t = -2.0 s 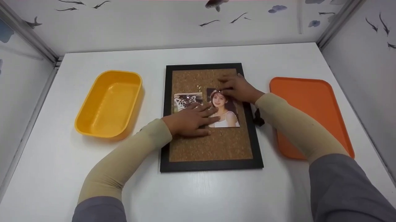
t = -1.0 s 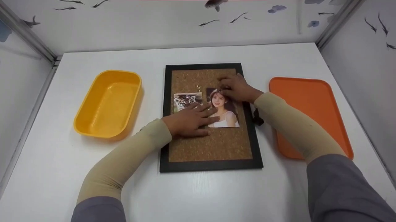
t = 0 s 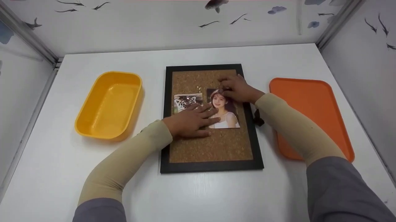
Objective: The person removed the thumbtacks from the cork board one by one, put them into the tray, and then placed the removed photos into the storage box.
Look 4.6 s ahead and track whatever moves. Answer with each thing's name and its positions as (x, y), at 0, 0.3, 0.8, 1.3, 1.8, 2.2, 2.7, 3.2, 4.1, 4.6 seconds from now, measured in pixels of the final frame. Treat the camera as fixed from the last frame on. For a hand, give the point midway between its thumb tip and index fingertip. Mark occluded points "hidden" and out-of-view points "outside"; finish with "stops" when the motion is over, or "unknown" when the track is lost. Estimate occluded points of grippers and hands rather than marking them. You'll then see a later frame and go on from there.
small metal thumbtack: (220, 91) (221, 91) (223, 91) (227, 92) (235, 97) (246, 99) (268, 101) (283, 106) (295, 110) (295, 113)
right hand: (224, 94) (225, 95) (226, 93) (229, 95) (237, 99) (248, 103) (268, 104) (284, 108) (294, 109) (296, 112)

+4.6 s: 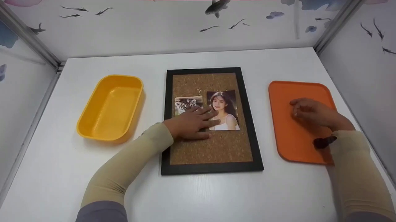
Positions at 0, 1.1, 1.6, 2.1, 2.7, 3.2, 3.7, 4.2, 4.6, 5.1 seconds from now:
right hand: (295, 114) (294, 118) (293, 117) (293, 117) (293, 116) (294, 106) (278, 108) (255, 112) (244, 113) (239, 108)

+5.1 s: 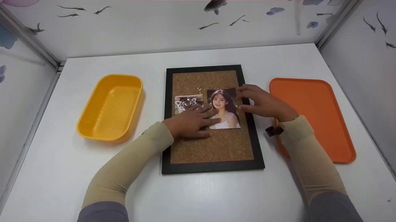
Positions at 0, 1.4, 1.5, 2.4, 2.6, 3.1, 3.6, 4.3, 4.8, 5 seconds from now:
right hand: (240, 106) (239, 106) (240, 105) (240, 106) (240, 106) (239, 103) (238, 102) (234, 99) stops

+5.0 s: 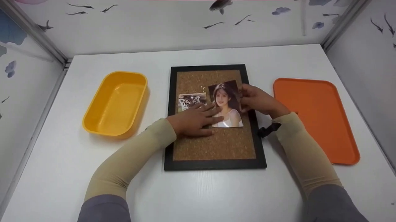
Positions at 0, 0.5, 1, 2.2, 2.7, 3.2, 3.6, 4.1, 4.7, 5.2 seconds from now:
portrait photo of a woman: (225, 105) (224, 104) (224, 104) (227, 101) (228, 99) (228, 98) (227, 98) (226, 96) (219, 86) (193, 85)
right hand: (238, 98) (238, 98) (238, 97) (241, 94) (243, 93) (243, 92) (243, 91) (242, 89) (235, 80) (209, 77)

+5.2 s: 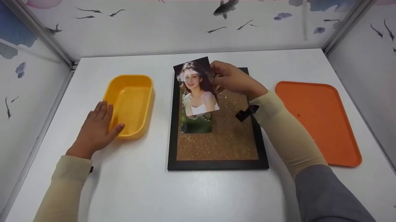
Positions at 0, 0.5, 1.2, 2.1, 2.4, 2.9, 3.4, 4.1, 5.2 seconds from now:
portrait photo of a woman: (197, 87) (179, 92) (152, 93) (135, 99) (132, 99) (126, 103) (123, 107) (124, 111) (124, 112)
right hand: (212, 79) (193, 84) (165, 84) (146, 89) (146, 89) (138, 94) (134, 98) (134, 102) (133, 102)

